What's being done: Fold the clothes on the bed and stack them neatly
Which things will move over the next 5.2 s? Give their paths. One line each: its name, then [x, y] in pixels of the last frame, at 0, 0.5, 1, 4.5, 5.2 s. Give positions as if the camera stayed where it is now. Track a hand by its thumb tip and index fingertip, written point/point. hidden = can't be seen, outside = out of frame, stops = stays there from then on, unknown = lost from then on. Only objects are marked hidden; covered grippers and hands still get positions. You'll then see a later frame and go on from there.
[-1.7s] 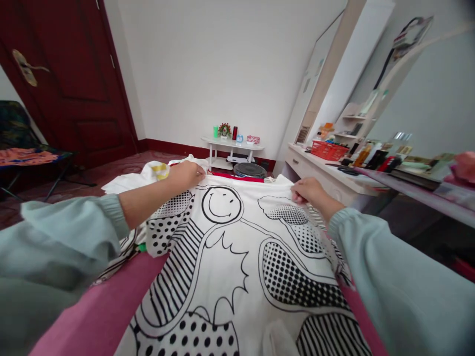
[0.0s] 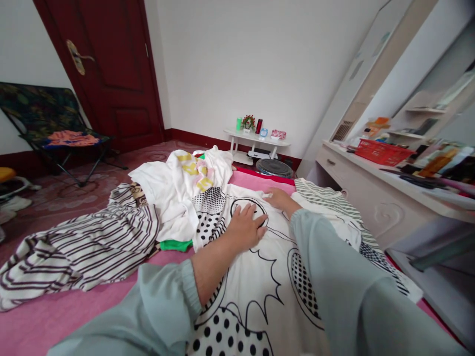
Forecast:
white T-shirt with black smiley, dot and stripe print: [278, 272] [277, 270] [279, 276] [285, 289] [273, 267]
left hand: [267, 228]/[267, 215] [267, 227]/[259, 206] [268, 229]/[255, 207] [305, 258]/[289, 232] [257, 194]/[256, 192]
right hand: [264, 199]/[265, 192] [257, 197]/[260, 183] [310, 257]/[318, 238] [304, 209]/[304, 197] [295, 197]/[298, 193]

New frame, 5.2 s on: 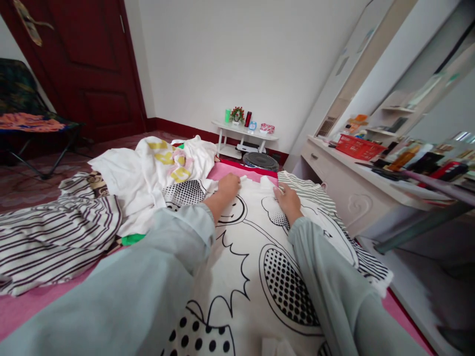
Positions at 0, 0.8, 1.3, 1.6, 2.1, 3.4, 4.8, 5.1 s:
white T-shirt with black smiley, dot and stripe print: [252, 257] [252, 260] [254, 261] [254, 258] [256, 262] [246, 296] [240, 287] [242, 281]
left hand: [238, 185]/[238, 184] [246, 189]/[243, 179] [238, 194]/[233, 184] [236, 196]/[240, 190] [240, 201]/[241, 191] [240, 244]/[229, 218] [167, 199]/[162, 191] [161, 171]/[161, 171]
right hand: [276, 189]/[280, 185] [280, 191]/[283, 183] [272, 199]/[281, 191] [283, 200]/[295, 194] [279, 209]/[286, 199] [264, 249]/[271, 227] [251, 228]/[258, 213] unknown

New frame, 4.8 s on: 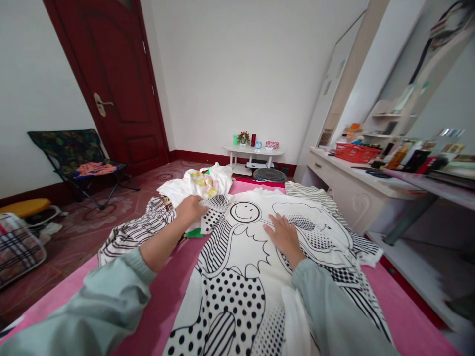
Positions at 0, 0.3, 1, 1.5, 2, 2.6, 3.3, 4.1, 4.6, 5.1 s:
white T-shirt with black smiley, dot and stripe print: [263, 267] [265, 264] [265, 266] [265, 265] [265, 266] [266, 268] [281, 271] [290, 270] [286, 262] [287, 252]
left hand: [208, 209]/[203, 204] [202, 191]/[201, 191] [190, 201]/[190, 194] [194, 191]/[192, 189] unknown

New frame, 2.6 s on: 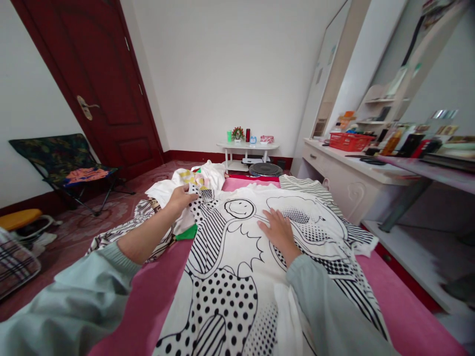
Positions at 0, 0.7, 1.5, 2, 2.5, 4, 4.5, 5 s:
white T-shirt with black smiley, dot and stripe print: [260, 265] [275, 268] [283, 267] [280, 258] [282, 247] [274, 238] [274, 239] [279, 241]
left hand: [202, 196]/[201, 189] [260, 229]/[257, 211] [278, 306]/[268, 304] [261, 228]/[253, 211] [263, 228]/[253, 211] [262, 226]/[257, 212] [263, 227]/[258, 214] unknown
right hand: [260, 222]/[264, 211] [271, 214]/[276, 204] [270, 218]/[270, 203] [279, 215]/[284, 207] [263, 200]/[267, 199] [243, 186]/[245, 187] [248, 189]/[242, 189] [242, 187]/[243, 182]

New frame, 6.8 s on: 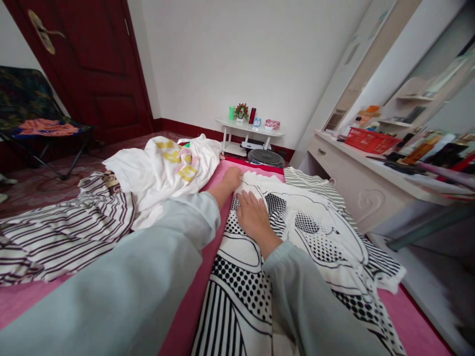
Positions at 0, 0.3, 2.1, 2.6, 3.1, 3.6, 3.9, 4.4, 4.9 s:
white T-shirt with black smiley, dot and stripe print: [289, 242] [287, 239] [279, 261] [280, 255] [281, 256] [279, 258] [278, 262] [283, 270] [285, 275]
right hand: [239, 207]/[238, 194] [242, 206]/[239, 197] [257, 205]/[268, 194] [257, 205]/[268, 194] unknown

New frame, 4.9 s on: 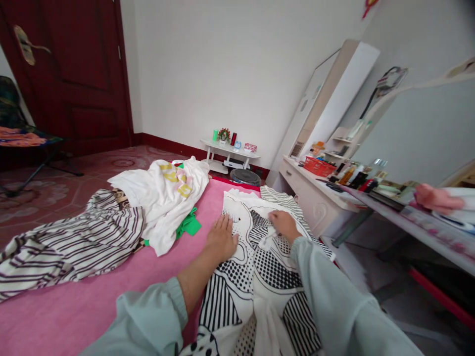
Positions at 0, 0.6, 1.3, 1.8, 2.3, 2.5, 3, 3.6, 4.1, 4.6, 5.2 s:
white T-shirt with black smiley, dot and stripe print: [261, 269] [267, 273] [250, 279] [256, 279] [253, 268] [250, 261] [252, 257] stops
left hand: [237, 234]/[232, 220] [237, 234]/[232, 220] [237, 226]/[237, 219] [247, 236]/[247, 226] [232, 210]/[234, 209] [235, 214]/[234, 211] [235, 215]/[240, 210] [236, 213]/[242, 206] [238, 222]/[250, 219] [246, 231]/[258, 234] [229, 219]/[233, 212]
right hand: [269, 216]/[270, 215] [318, 233]/[323, 234] [236, 263]/[229, 250] [303, 306]/[303, 302] [277, 280]/[276, 286] [277, 225]/[276, 227] [272, 203]/[265, 197] [273, 205]/[274, 205] [267, 202]/[265, 202] [273, 208]/[271, 207] [269, 199]/[268, 195]

